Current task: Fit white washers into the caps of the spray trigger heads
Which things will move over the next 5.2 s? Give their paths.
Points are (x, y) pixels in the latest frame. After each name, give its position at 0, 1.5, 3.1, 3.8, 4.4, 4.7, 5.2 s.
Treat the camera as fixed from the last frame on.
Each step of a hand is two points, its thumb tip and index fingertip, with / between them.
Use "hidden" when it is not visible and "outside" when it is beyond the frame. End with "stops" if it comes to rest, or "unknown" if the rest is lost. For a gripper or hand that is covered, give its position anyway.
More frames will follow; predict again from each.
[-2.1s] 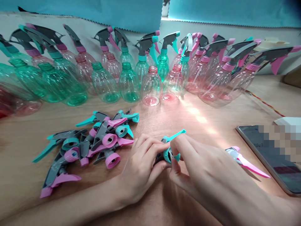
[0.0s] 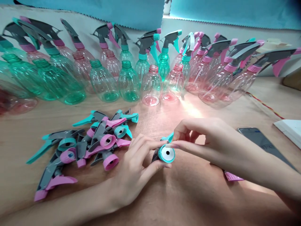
teal and gray spray trigger head: (164, 151) (164, 151) (161, 142) (117, 121) (114, 121) stops
pink and gray spray trigger head: (232, 176) (232, 176) (232, 176) (232, 176) (261, 168) (235, 160) (177, 150)
white washer: (167, 153) (166, 154) (161, 146) (116, 124) stops
left hand: (163, 159)/(167, 144) (164, 161)/(169, 149) (162, 154)/(164, 144) (125, 136)/(125, 121) (241, 178)/(247, 174) (222, 167)/(224, 162) (166, 151)/(170, 141)
right hand: (174, 146)/(178, 146) (173, 159)/(167, 156) (169, 149)/(163, 150) (197, 143)/(192, 134) (236, 119)/(225, 116) (227, 124)/(228, 126) (194, 137)/(194, 133)

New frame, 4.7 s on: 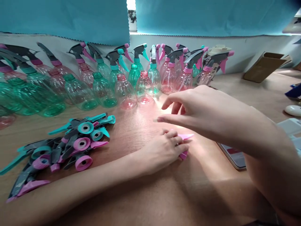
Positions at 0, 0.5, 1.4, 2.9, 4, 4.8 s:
pink and gray spray trigger head: (183, 146) (128, 142) (115, 144) (112, 146) (111, 146) (114, 149)
white washer: hidden (136, 144) (129, 151) (127, 146) (128, 150) (131, 155)
left hand: (184, 155)/(187, 151) (134, 148)/(137, 138) (127, 153)/(133, 144) (129, 153)/(128, 140) (128, 153)/(129, 142) (129, 158)/(131, 149)
right hand: (162, 117)/(170, 119) (147, 131)/(151, 128) (131, 157)/(137, 152) (132, 150)/(127, 149) (131, 152)/(130, 150) (135, 155)/(138, 157)

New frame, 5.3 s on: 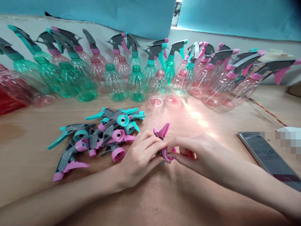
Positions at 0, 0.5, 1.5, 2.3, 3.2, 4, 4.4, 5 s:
left hand: (167, 154)/(170, 147) (166, 153)/(167, 147) (169, 161)/(167, 159) (168, 162)/(170, 160) (164, 154)/(169, 143) (162, 153)/(169, 142) (163, 154)/(170, 142) (163, 155)/(169, 144)
right hand: (174, 155)/(169, 156) (174, 154)/(173, 158) (176, 158)/(177, 165) (177, 158)/(174, 162) (175, 149)/(175, 149) (178, 159)/(168, 157) (177, 151)/(173, 151) (173, 153)/(168, 149)

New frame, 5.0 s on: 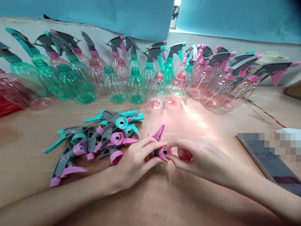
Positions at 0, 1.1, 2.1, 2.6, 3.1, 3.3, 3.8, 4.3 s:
pink and gray spray trigger head: (161, 148) (109, 123) (84, 122) stops
pink and gray spray trigger head: (65, 163) (65, 163) (65, 163) (65, 163) (70, 185) (78, 182) (150, 176) (156, 158)
white washer: (165, 153) (113, 124) (89, 123) stops
left hand: (163, 158)/(168, 147) (112, 136)/(118, 114) (93, 145)/(87, 123) (63, 174)/(79, 156) (83, 171)/(83, 161) (90, 177)/(91, 160) (159, 176)/(166, 162) (157, 155)/(164, 139)
right hand: (173, 156)/(167, 152) (185, 156)/(180, 151) (94, 142)/(108, 120) (108, 146)/(112, 120) (122, 170)/(123, 139) (129, 172)/(127, 148) (167, 152)/(168, 156) (166, 155)/(171, 155)

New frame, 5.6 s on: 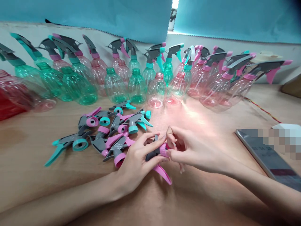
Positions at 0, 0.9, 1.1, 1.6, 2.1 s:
pink and gray spray trigger head: (156, 156) (159, 162) (159, 165) (162, 171) (162, 171)
left hand: (163, 154)/(169, 138) (171, 164)/(169, 150) (173, 170)/(170, 152) (171, 170)/(170, 158) (173, 172)/(169, 158)
right hand: (168, 155)/(175, 148) (166, 160)/(170, 151) (168, 165)/(173, 153) (167, 173)/(177, 163) (169, 170)/(174, 165)

